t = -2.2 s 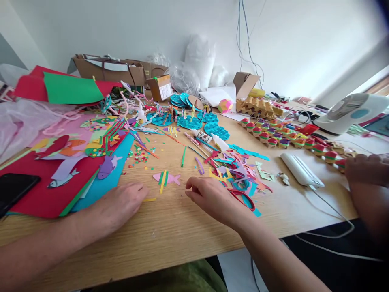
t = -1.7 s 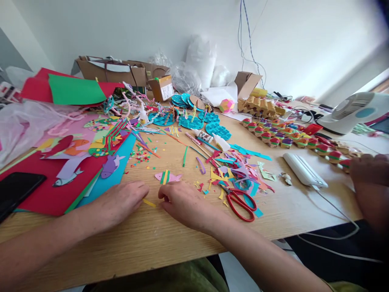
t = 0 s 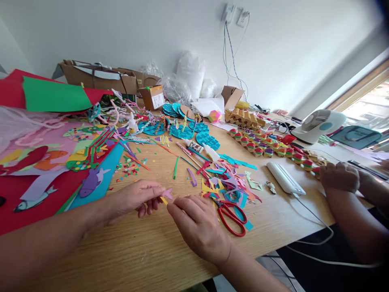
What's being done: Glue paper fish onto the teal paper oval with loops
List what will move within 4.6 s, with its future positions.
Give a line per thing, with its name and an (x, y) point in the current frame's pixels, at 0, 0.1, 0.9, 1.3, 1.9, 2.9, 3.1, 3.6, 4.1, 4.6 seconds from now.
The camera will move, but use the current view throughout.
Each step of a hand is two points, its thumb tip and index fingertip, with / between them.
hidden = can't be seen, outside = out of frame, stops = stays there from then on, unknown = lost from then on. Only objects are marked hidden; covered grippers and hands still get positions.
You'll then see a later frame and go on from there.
short yellow paper strip: (164, 200) (165, 202) (161, 194) stops
left hand: (169, 188)/(161, 203) (172, 193)/(161, 203) (165, 188)/(163, 191) (161, 187)/(160, 189) (160, 187)/(161, 189) (160, 186)/(161, 188) (161, 186)/(161, 188) (161, 187)/(161, 188) (163, 183)/(162, 186) (150, 190)/(156, 197)
right hand: (175, 211)/(167, 211) (174, 213)/(166, 214) (166, 201)/(165, 205) (163, 202)/(163, 204) (163, 203)/(161, 204) (162, 203)/(161, 203) (163, 202)/(161, 204) (161, 203)/(161, 204) (159, 208)/(161, 212) (177, 191)/(168, 191)

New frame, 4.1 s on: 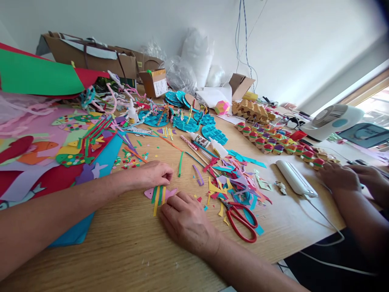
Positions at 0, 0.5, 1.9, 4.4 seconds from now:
left hand: (166, 181)/(166, 185) (153, 191)/(160, 198) (152, 207)/(161, 208) (130, 194)/(148, 191)
right hand: (163, 211)/(165, 215) (183, 192)/(173, 192) (169, 185)/(163, 191) unknown

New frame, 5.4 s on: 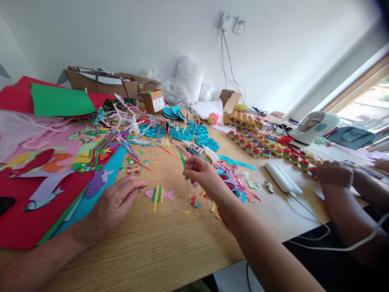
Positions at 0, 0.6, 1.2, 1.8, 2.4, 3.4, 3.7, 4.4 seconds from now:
long green paper strip: (183, 161) (178, 187) (181, 188) (173, 208) (167, 200) (165, 203) stops
left hand: (140, 189)/(149, 187) (181, 186)/(182, 189) (172, 186)/(168, 190) (169, 183)/(166, 187) (163, 185)/(163, 188) stops
right hand: (184, 172)/(183, 166) (181, 183)/(182, 180) (193, 189)/(196, 187) (178, 214)/(170, 212) (172, 211)/(166, 216) (166, 213)/(165, 220) (166, 214)/(165, 219) (165, 218)/(163, 221)

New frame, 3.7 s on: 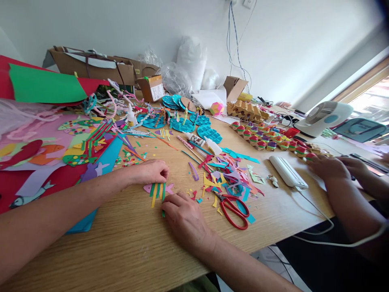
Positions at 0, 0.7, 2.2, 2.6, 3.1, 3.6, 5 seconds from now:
long green paper strip: (163, 199) (163, 201) (161, 215) (162, 212) (163, 209) (170, 218) (170, 218)
left hand: (161, 180)/(163, 184) (161, 180)/(164, 181) (155, 205)/(162, 208) (152, 208)/(162, 209) (153, 210)/(162, 208) (151, 209)/(162, 210) (137, 191)/(152, 190)
right hand: (165, 209)/(164, 215) (164, 214)/(162, 216) (168, 190)/(163, 194) (168, 185)/(163, 189) (170, 181)/(165, 184) (178, 180)/(172, 184) (185, 235)/(181, 240)

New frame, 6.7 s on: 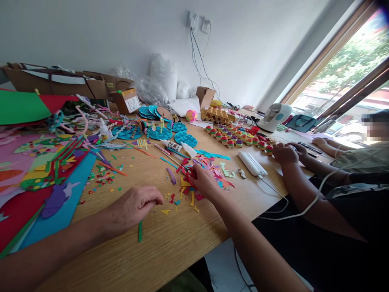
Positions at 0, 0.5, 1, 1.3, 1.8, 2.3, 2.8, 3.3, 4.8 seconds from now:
red-handled scissors: (189, 176) (189, 173) (203, 161) (195, 180) (193, 191) (190, 189) (207, 214) (192, 210) (191, 207)
yellow paper scrap: hidden hidden hidden (186, 185) (177, 180) (177, 181) (177, 173) (179, 173) (183, 180)
left hand: (154, 199)/(162, 209) (151, 199)/(158, 207) (157, 195)/(163, 198) (180, 174)/(183, 186) (178, 180)/(172, 185) (178, 185)/(174, 190) (173, 179)/(169, 182) (178, 177)/(176, 181) (183, 184)/(183, 187)
right hand: (189, 176)/(191, 175) (188, 175)/(192, 173) (196, 161)/(200, 159) (192, 176)/(194, 175) (185, 188)/(190, 185) (174, 187)/(185, 184) (193, 205)/(198, 209) (179, 201)/(187, 216) (177, 199)/(186, 212)

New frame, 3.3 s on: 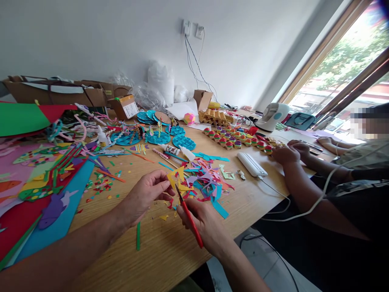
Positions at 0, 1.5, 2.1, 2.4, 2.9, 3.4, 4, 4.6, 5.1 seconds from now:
red-handled scissors: (188, 216) (188, 214) (188, 212) (189, 213) (193, 209) (189, 193) (180, 197) (198, 221) (205, 215)
yellow paper scrap: (176, 178) (181, 184) (181, 186) (182, 188) (180, 189) hidden hidden (183, 186) (183, 186)
small yellow paper strip: hidden hidden hidden hidden (177, 192) (175, 189) (158, 190) (148, 195) (147, 199)
left hand: (174, 182)/(173, 186) (179, 189)/(180, 191) (182, 188)/(179, 191) (183, 191)/(181, 193) (180, 189)/(177, 193) (177, 188)/(173, 192) (159, 185)/(154, 189) (149, 191)/(144, 194) (149, 197)/(144, 201)
right hand: (176, 207)/(185, 222) (175, 205)/(184, 218) (176, 203)/(187, 216) (176, 204)/(186, 217) (181, 203)/(187, 210) (174, 194)/(182, 190) (170, 203)/(173, 201) (196, 214)/(197, 218) (152, 207)/(149, 209)

